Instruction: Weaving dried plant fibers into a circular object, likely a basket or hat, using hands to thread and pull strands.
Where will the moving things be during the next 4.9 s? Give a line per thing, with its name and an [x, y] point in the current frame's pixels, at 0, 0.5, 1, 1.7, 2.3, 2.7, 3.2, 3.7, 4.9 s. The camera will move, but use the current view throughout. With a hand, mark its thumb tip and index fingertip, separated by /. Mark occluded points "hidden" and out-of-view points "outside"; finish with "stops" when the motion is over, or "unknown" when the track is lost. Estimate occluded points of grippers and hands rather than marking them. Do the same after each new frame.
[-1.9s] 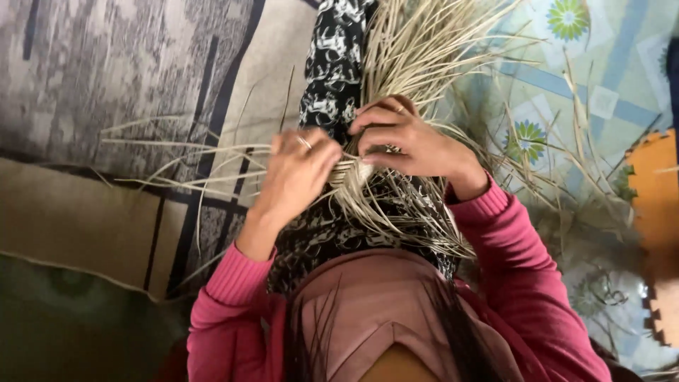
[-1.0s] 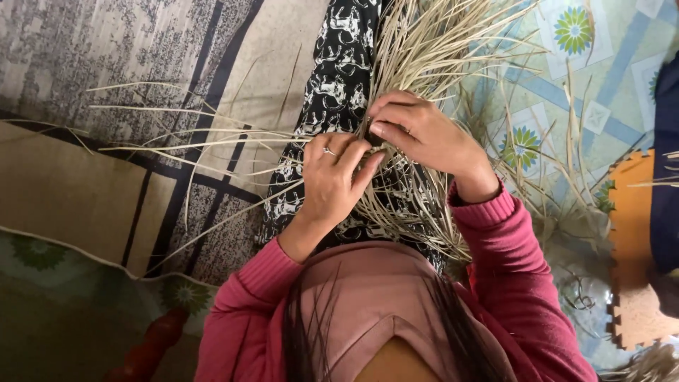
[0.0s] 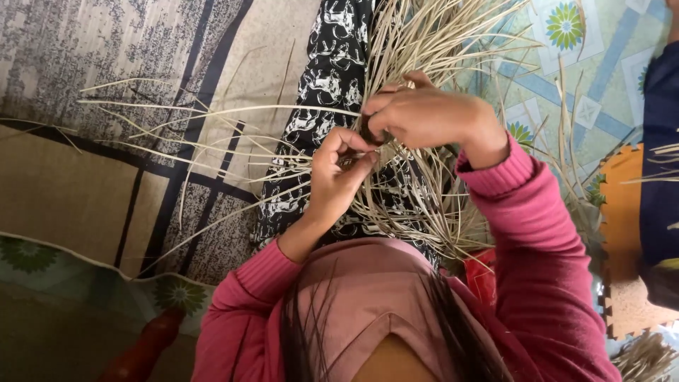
partly woven straw basket with loose strands: [380, 136] [378, 129] [383, 127] [379, 125] [385, 129] [379, 128] [380, 128] [371, 131] [368, 125]
left hand: [375, 154]/[373, 144] [374, 155]/[364, 136] [374, 149]/[377, 144] [370, 147]/[375, 154] [380, 146]/[386, 148] [368, 153]/[380, 148] [369, 151]/[375, 157] [348, 151]/[362, 147] [365, 149]/[371, 159]
right hand: [399, 124]/[387, 139] [391, 117]/[402, 132] [410, 172]/[401, 168] [424, 218]/[413, 212] [386, 161]/[389, 153] [387, 156]/[386, 157] [380, 155]/[379, 159] [376, 155]/[389, 148] [363, 121]/[371, 131]

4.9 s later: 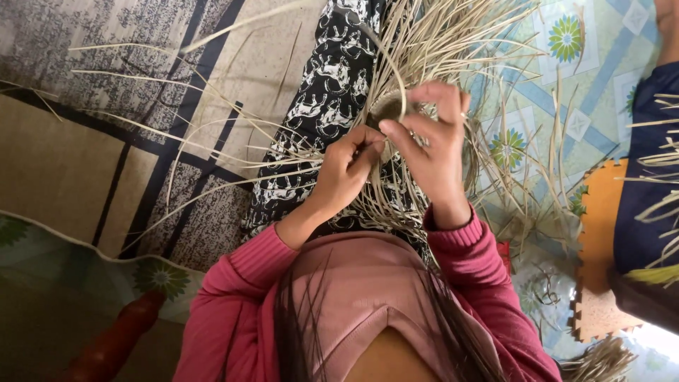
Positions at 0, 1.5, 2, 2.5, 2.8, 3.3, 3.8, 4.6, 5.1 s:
partly woven straw basket with loose strands: [388, 119] [398, 121] [391, 124] [389, 119] [391, 120] [390, 123] [390, 74] [405, 112] [391, 113]
left hand: [380, 143]/[386, 154] [367, 144]/[385, 140] [377, 138]/[364, 143] [382, 148]/[388, 149] [385, 154]/[391, 151] [379, 151]/[386, 153] [380, 76]/[378, 85] [380, 130]/[392, 132] [363, 121]/[374, 127]
right hand: [384, 114]/[390, 125] [389, 148]/[387, 128] [383, 152]/[383, 142] [407, 139]/[391, 123] [393, 133]/[389, 131] [377, 169]/[382, 168] [460, 212]/[457, 213] [390, 137]/[405, 125] [379, 153]/[390, 146]

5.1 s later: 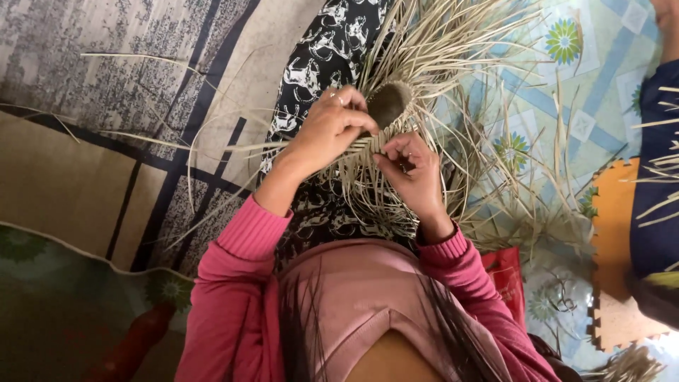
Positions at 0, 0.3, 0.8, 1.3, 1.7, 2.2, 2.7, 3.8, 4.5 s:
left hand: [359, 125]/[370, 131] [374, 129]/[371, 129] [386, 141]/[383, 138] [397, 152]/[387, 142] [395, 150]/[387, 140] [393, 142]/[397, 143] [392, 142]/[391, 141] [391, 148]/[368, 141] [391, 141]/[385, 135]
right hand: [375, 156]/[386, 148] [380, 155]/[388, 150] [404, 136]/[399, 136] [375, 124]/[392, 130] [378, 120]/[397, 123] [431, 97]/[421, 125] [380, 197]/[375, 190] [394, 138]/[391, 138] [391, 122]/[397, 132]

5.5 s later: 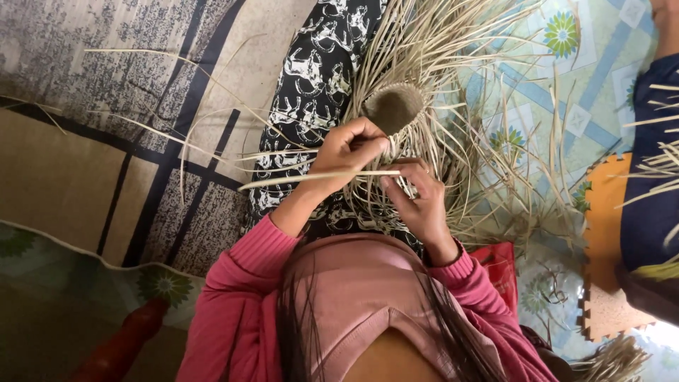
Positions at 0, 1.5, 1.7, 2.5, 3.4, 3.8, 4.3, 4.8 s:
partly woven straw basket with loose strands: [394, 117] [402, 104] [383, 96] [404, 116] [371, 121] [380, 123] [375, 113] [370, 113]
left hand: [386, 142]/[389, 145] [392, 117]/[388, 133] [370, 72]/[359, 98] [385, 141]/[395, 137] [317, 133]/[314, 139] [277, 119]/[286, 109] [360, 129]/[365, 128] [370, 133]/[365, 130]
right hand: [383, 178]/[386, 177] [391, 156]/[394, 149] [442, 164]/[416, 167] [419, 152]/[417, 133] [382, 130]/[388, 133] [373, 128]/[378, 128] [378, 127]/[378, 124] [375, 122]/[376, 123]

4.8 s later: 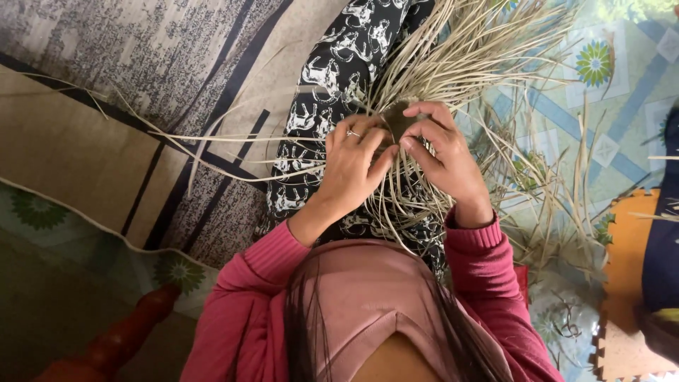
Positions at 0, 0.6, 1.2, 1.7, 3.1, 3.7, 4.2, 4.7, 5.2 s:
partly woven straw basket with loose strands: [398, 127] [405, 127] [413, 129] [407, 115] [403, 121] [402, 118] [402, 117] [408, 122] [403, 113]
left hand: [396, 147]/[391, 144] [409, 159]/[400, 166] [396, 149]/[403, 161] [396, 131]/[397, 146] [388, 142]/[389, 139] [401, 144]/[402, 150] [397, 148]/[406, 145] [401, 145]/[405, 149] [395, 132]/[397, 140]
right hand: [402, 137]/[403, 138] [401, 140]/[404, 147] [403, 177]/[408, 181] [473, 194]/[468, 196] [394, 160]/[404, 171] [400, 160]/[406, 160] [387, 114]/[399, 124] [396, 177]/[395, 176] [450, 180]/[441, 184]

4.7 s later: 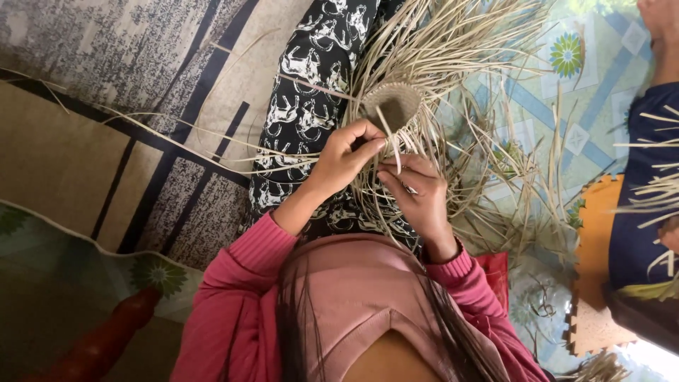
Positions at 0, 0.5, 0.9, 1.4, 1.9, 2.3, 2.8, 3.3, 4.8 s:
partly woven straw basket with loose strands: [392, 114] [387, 105] [387, 103] [393, 116] [401, 119] [407, 118] [402, 119] [388, 117] [396, 109]
left hand: [385, 138]/[389, 142] [378, 125]/[381, 133] [374, 126]/[377, 134] [385, 139]/[384, 148] [380, 135]/[393, 130] [389, 134]/[399, 129] [388, 138]/[382, 133] [389, 149]/[382, 149] [394, 130]/[393, 138]
right hand: [381, 171]/[380, 170] [434, 172]/[425, 176] [472, 231]/[477, 244] [375, 166]/[379, 167] [393, 164]/[394, 165] [394, 164]/[394, 166] [398, 156]/[396, 161] [389, 158]/[386, 164] [455, 174]/[448, 186]

